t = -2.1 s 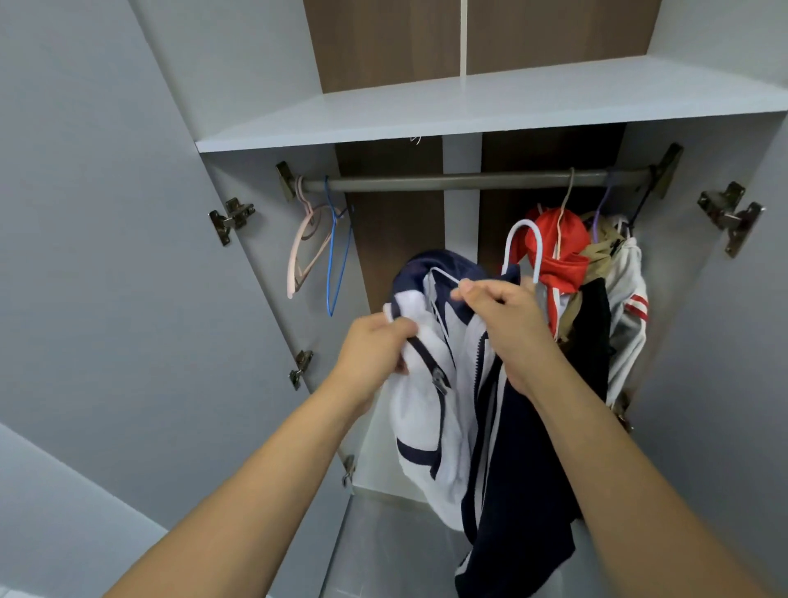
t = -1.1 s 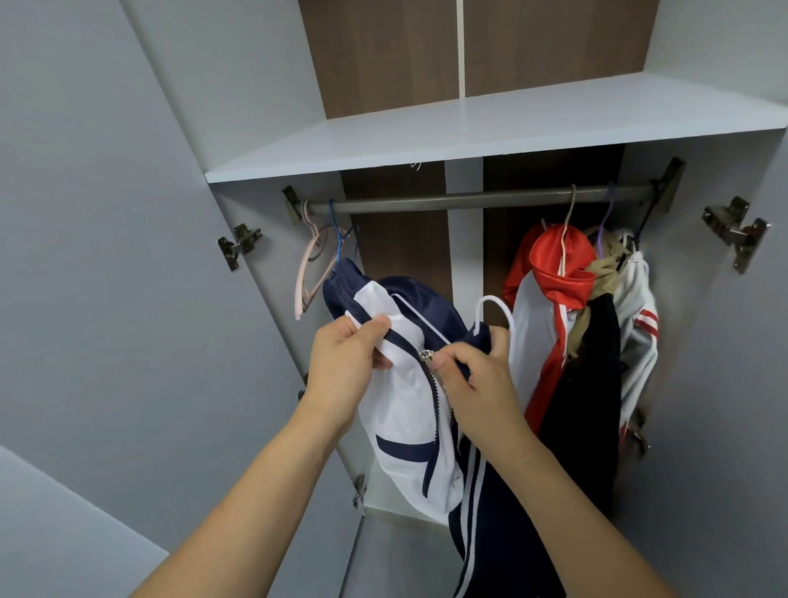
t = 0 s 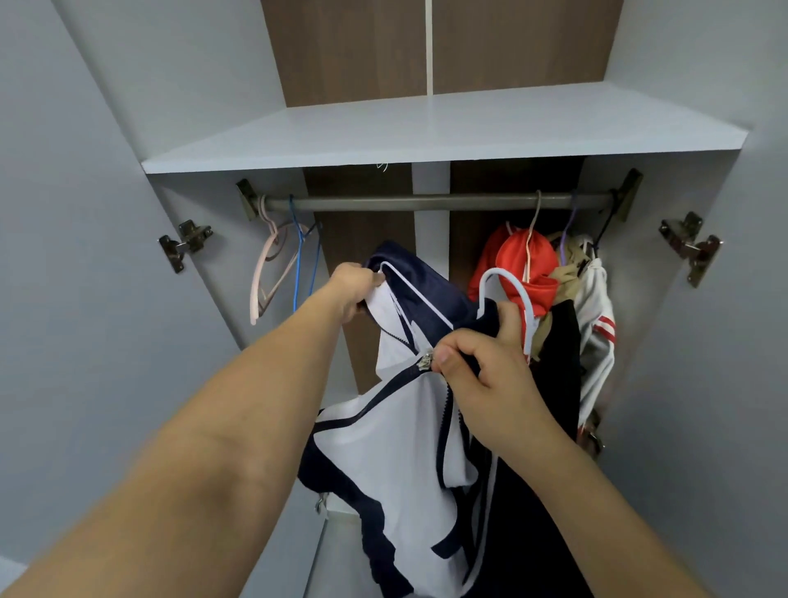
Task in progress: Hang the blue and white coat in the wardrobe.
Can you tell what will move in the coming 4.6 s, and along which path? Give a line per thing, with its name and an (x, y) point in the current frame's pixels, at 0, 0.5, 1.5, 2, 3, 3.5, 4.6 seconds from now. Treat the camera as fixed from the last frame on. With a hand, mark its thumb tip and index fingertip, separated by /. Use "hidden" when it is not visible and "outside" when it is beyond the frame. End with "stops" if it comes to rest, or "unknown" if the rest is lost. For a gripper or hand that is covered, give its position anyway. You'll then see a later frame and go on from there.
blue and white zip coat: (437, 450) (443, 437) (441, 425) (428, 419) (438, 434) (426, 437) (432, 439)
white plastic hanger: (483, 306) (496, 297) (487, 266) (498, 258) (494, 268) (472, 276) (463, 274)
left hand: (384, 279)/(382, 279) (396, 294)/(407, 293) (396, 344)/(373, 370) (394, 368)/(355, 386) (397, 366)/(371, 370) (401, 331)/(393, 344) (357, 326)/(366, 288)
right hand: (438, 353)/(434, 374) (448, 334)/(440, 350) (445, 300)/(440, 320) (453, 283)/(446, 304) (449, 299)/(446, 325) (435, 318)/(438, 338) (430, 305)/(423, 322)

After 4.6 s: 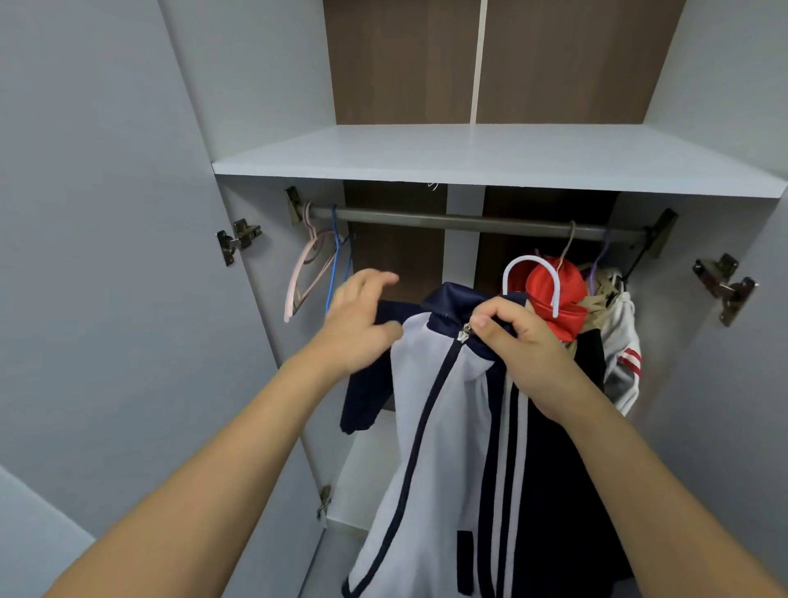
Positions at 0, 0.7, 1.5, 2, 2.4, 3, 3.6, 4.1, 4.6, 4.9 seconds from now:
blue and white zip coat: (462, 444) (415, 443) (472, 441) (451, 449) (420, 460) (352, 459) (421, 410) (498, 395) (489, 406) (489, 424)
white plastic hanger: (506, 290) (480, 316) (512, 251) (468, 322) (432, 322) (375, 309) (436, 270) (518, 247) (521, 267) (521, 267)
left hand: (396, 330)/(407, 296) (397, 312)/(386, 321) (444, 381)/(424, 407) (407, 341)/(405, 362) (377, 382)/(370, 377) (259, 377)/(295, 387) (403, 351)/(404, 346) (496, 312)/(503, 315) (515, 324)/(516, 330) (506, 321)/(499, 316)
right hand: (471, 316)/(465, 330) (469, 330)/(472, 352) (471, 279)/(475, 302) (459, 258)/(454, 257) (427, 248)/(417, 235) (388, 255)/(380, 250) (437, 242)/(439, 230) (521, 248)/(520, 240) (555, 259)/(560, 241) (578, 329)/(579, 311)

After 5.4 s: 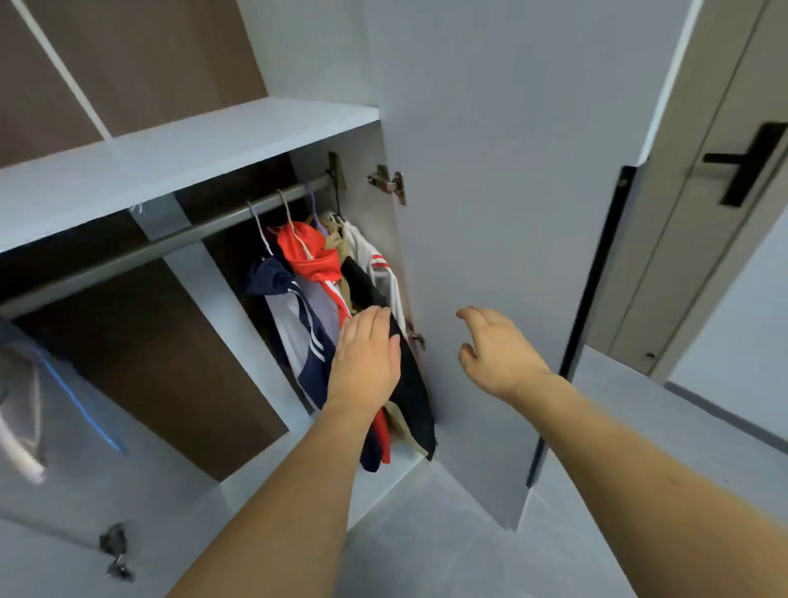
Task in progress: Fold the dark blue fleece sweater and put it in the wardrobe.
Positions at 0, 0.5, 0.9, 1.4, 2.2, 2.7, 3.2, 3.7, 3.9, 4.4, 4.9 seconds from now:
left hand: (393, 332)/(384, 307) outside outside outside unknown
right hand: (466, 342)/(461, 307) outside outside unknown

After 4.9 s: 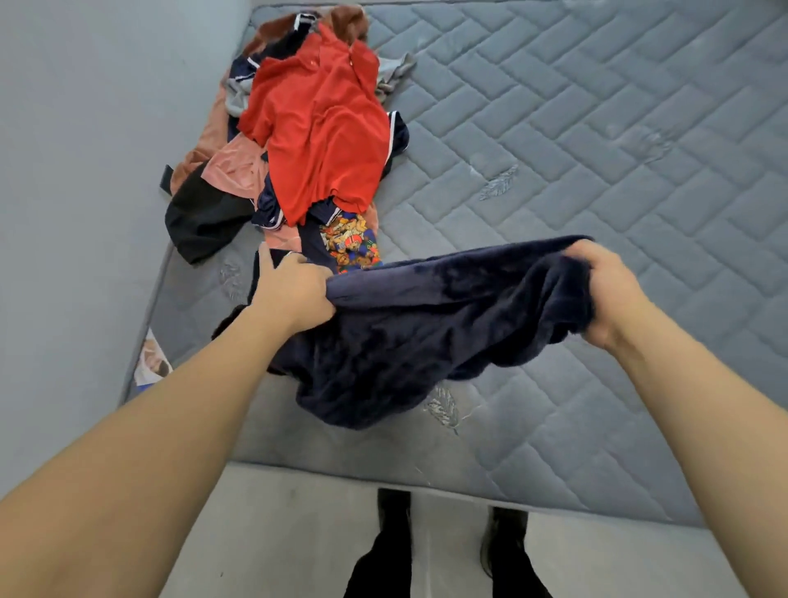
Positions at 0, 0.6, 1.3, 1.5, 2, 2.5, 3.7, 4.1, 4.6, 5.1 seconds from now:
dark blue fleece sweater: (412, 333) (535, 349) outside outside (573, 309) (609, 339) (548, 285) (562, 277) (640, 270) (665, 286)
left hand: (326, 301)/(322, 295) (408, 310)/(380, 281) (705, 56)/outside (724, 204)/(743, 158) (545, 416)/(555, 383) (559, 362)/(555, 363) (466, 230)/(451, 212) (481, 218)/(481, 192) (587, 235)/(579, 214) (693, 239)/(675, 229)
right hand: (552, 256)/(531, 267) (550, 294)/(555, 292) (728, 264)/(746, 268) (740, 325)/(724, 310) (650, 389)/(654, 392) (670, 365)/(676, 354) (588, 214)/(593, 185) (649, 201)/(680, 205) outside outside

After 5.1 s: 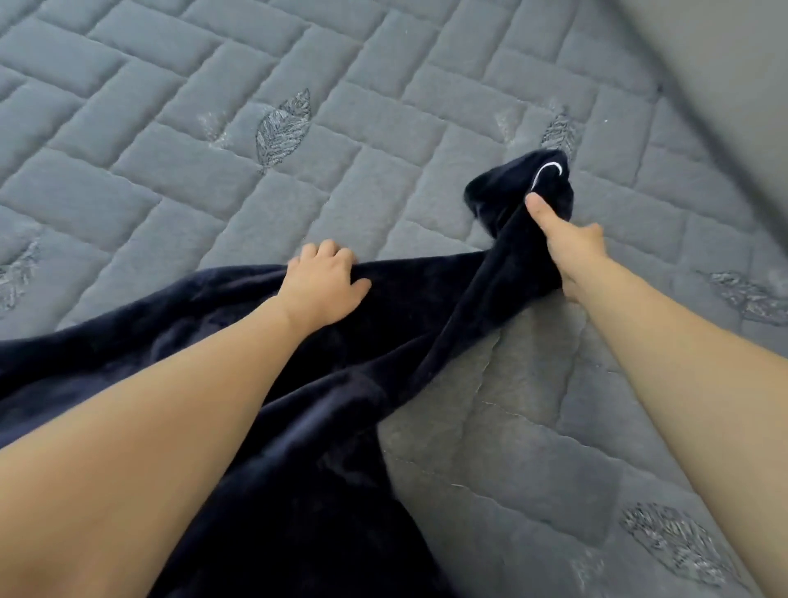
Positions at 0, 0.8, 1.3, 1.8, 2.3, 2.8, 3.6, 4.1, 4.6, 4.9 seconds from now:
dark blue fleece sweater: (265, 456) (254, 375) (179, 484) (165, 564) outside outside outside outside outside outside
left hand: (366, 276)/(344, 264) (430, 301)/(394, 237) (351, 344)/(340, 291) outside outside outside outside outside outside outside
right hand: (524, 197)/(560, 234) (592, 210)/(636, 209) (452, 297)/(481, 266) (356, 563)/(409, 526) outside outside outside outside outside (54, 477)/(37, 406)

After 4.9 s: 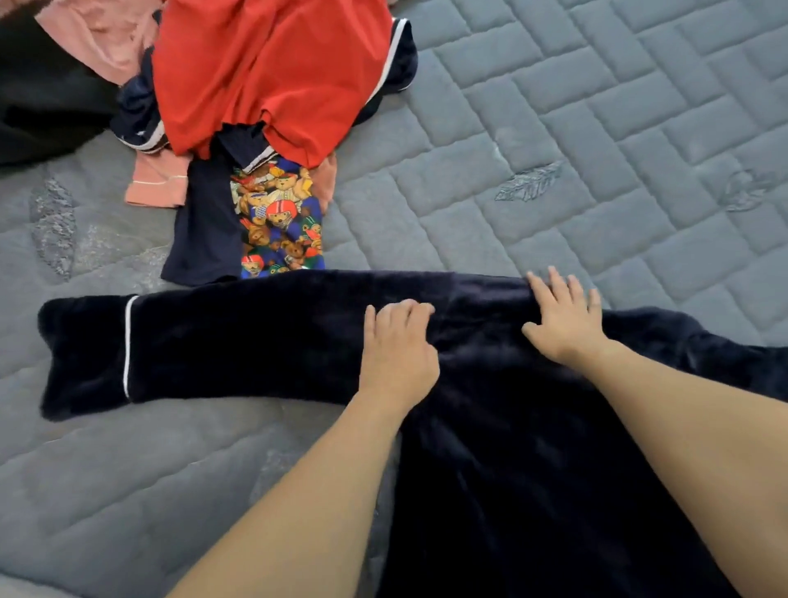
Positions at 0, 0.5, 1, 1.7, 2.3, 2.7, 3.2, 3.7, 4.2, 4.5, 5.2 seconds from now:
dark blue fleece sweater: (554, 462) (598, 432) (611, 432) (569, 496) (543, 492) (543, 492) (530, 494) (558, 513) (566, 499) (565, 502) (599, 510)
left hand: (423, 345)/(427, 305) (530, 282)/(519, 272) (498, 289)/(518, 273) (511, 367)/(527, 325) (495, 406)/(486, 356) (192, 385)/(186, 391) (190, 338)/(162, 314) (664, 461)/(669, 436) (503, 304)/(473, 310) (475, 327)/(448, 339) (558, 390)/(554, 342)
right hand: (528, 323)/(535, 274) (667, 324)/(678, 320) (728, 360)/(729, 354) (646, 411)/(659, 370) (564, 405)/(586, 351) (321, 375)/(320, 320) (393, 318)/(375, 320) (702, 393)/(677, 403) (719, 393)/(715, 393) (700, 383)/(713, 404) (646, 411)/(662, 369)

